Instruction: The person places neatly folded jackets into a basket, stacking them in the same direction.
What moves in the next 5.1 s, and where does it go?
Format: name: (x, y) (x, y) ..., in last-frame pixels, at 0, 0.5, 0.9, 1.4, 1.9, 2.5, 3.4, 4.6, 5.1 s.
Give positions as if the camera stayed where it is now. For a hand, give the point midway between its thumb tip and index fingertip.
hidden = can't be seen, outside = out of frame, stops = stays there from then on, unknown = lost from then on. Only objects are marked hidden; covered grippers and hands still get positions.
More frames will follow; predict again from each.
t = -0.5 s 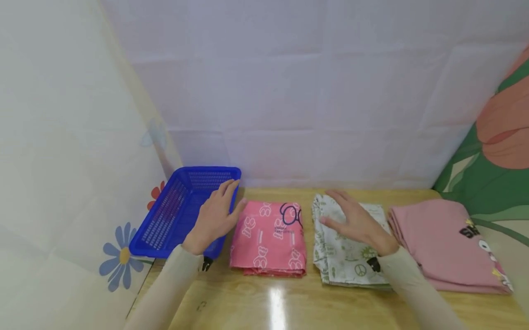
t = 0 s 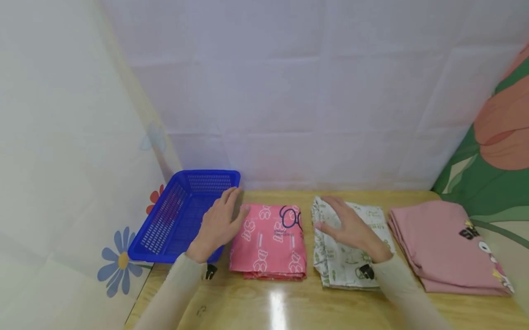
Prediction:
left hand: (237, 196) (240, 200) (243, 206) (246, 209) (247, 213) (247, 219) (242, 225) (243, 227) (245, 230)
right hand: (309, 210) (305, 213) (301, 215) (295, 219) (290, 222) (285, 226) (280, 230) stops

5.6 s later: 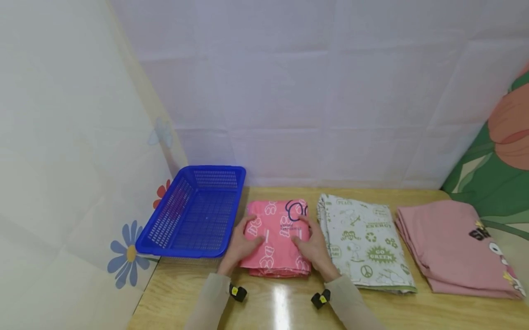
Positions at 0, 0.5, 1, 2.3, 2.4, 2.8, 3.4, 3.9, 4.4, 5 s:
bright pink patterned folded jacket: (277, 236) (280, 232) (281, 223) (249, 201) (246, 201) (228, 192) (210, 191) (199, 193) (196, 200) (192, 208)
left hand: (250, 226) (252, 222) (251, 213) (217, 191) (213, 190) (194, 179) (178, 179) (167, 180) (167, 186) (163, 194)
right hand: (288, 226) (291, 222) (293, 212) (263, 188) (259, 186) (244, 180) (226, 179) (217, 184) (216, 193) (210, 201)

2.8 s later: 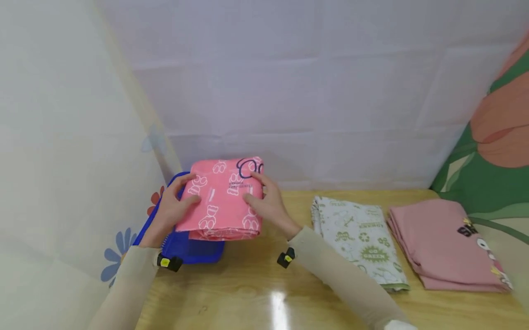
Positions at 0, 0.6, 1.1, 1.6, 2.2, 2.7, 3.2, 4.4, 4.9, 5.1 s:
bright pink patterned folded jacket: (222, 196) (204, 195) (194, 197) (191, 205) (187, 213) (189, 215) (192, 222) stops
left hand: (189, 184) (173, 185) (161, 186) (161, 192) (158, 200) (161, 202) (166, 208) (186, 202) (192, 201) (198, 201)
right hand: (239, 183) (220, 183) (212, 189) (211, 197) (205, 206) (204, 209) (199, 211) (206, 207) (221, 204) (229, 204)

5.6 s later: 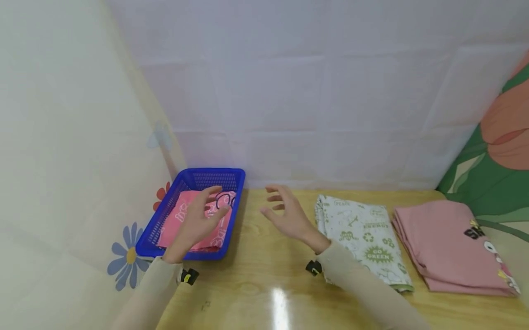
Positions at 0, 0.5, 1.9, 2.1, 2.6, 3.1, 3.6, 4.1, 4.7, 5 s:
left hand: (217, 198) (231, 195) (264, 196) (271, 199) (289, 204) (301, 211) (312, 220) (318, 225) (322, 228) (324, 229)
right hand: (254, 199) (275, 193) (337, 189) (347, 192) (366, 201) (376, 210) (377, 218) (375, 228) stops

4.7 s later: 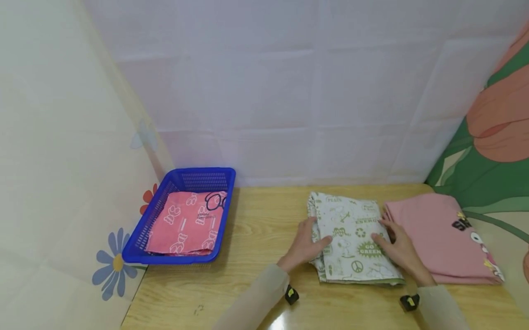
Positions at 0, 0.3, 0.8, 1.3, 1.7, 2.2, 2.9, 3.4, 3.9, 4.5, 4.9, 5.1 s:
white folded jacket with green print: (352, 238) (353, 238) (351, 239) (351, 240) (347, 239) (344, 237) (330, 232) (315, 227) (298, 221) (266, 213) (248, 206) (240, 203)
left hand: (315, 226) (317, 226) (319, 229) (318, 228) (315, 227) (309, 223) (294, 216) (276, 213) (259, 207) (226, 199) (206, 191) (198, 190)
right hand: (367, 227) (368, 227) (366, 226) (362, 228) (360, 227) (357, 224) (345, 217) (331, 212) (316, 206) (286, 196) (267, 187) (259, 185)

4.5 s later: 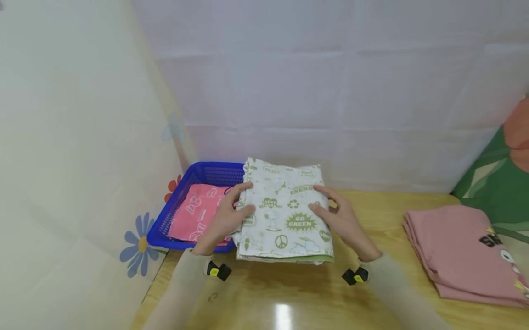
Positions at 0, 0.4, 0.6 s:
white folded jacket with green print: (283, 210) (266, 202) (258, 199)
left hand: (245, 194) (226, 185) (219, 183)
right hand: (303, 195) (285, 185) (277, 182)

